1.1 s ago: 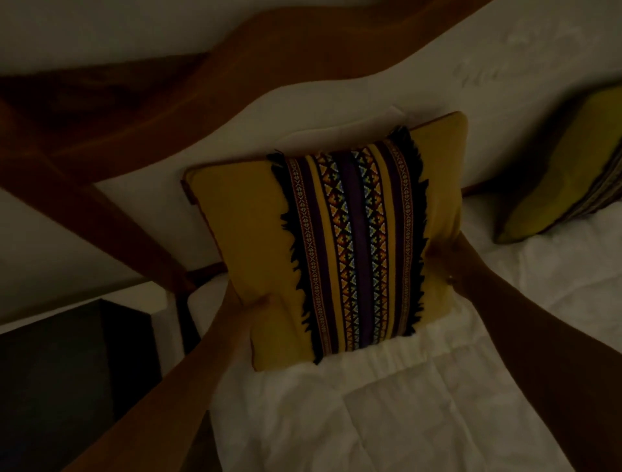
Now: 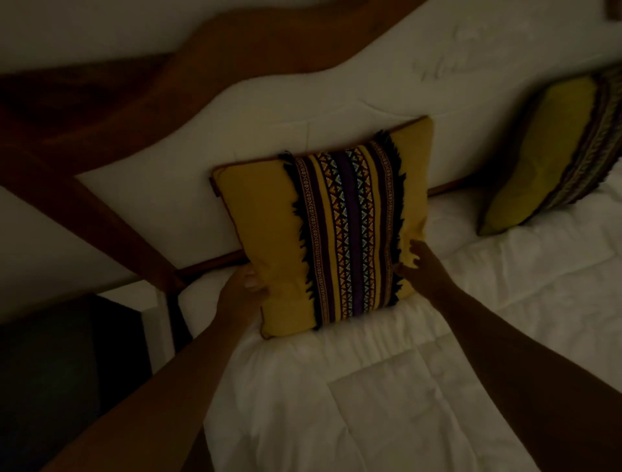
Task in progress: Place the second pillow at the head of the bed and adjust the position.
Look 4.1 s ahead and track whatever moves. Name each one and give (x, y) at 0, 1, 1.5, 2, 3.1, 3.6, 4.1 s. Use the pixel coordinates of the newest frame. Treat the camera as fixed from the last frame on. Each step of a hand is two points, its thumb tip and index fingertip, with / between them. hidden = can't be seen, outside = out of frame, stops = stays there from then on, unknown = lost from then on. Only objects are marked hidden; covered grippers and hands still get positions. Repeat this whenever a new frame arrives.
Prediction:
yellow cushion with patterned purple stripe: (335, 238) (337, 245) (337, 245) (337, 245) (339, 232) (285, 238) (269, 255)
left hand: (271, 286)/(262, 268) outside outside/(210, 437) (268, 331)/(255, 296) (289, 264)/(267, 248) (233, 275)/(207, 261) (217, 288)/(199, 273)
right hand: (392, 266)/(411, 242) outside outside/(471, 436) (419, 327)/(454, 282) (395, 233)/(406, 211) (346, 236)/(355, 215) (336, 252)/(341, 231)

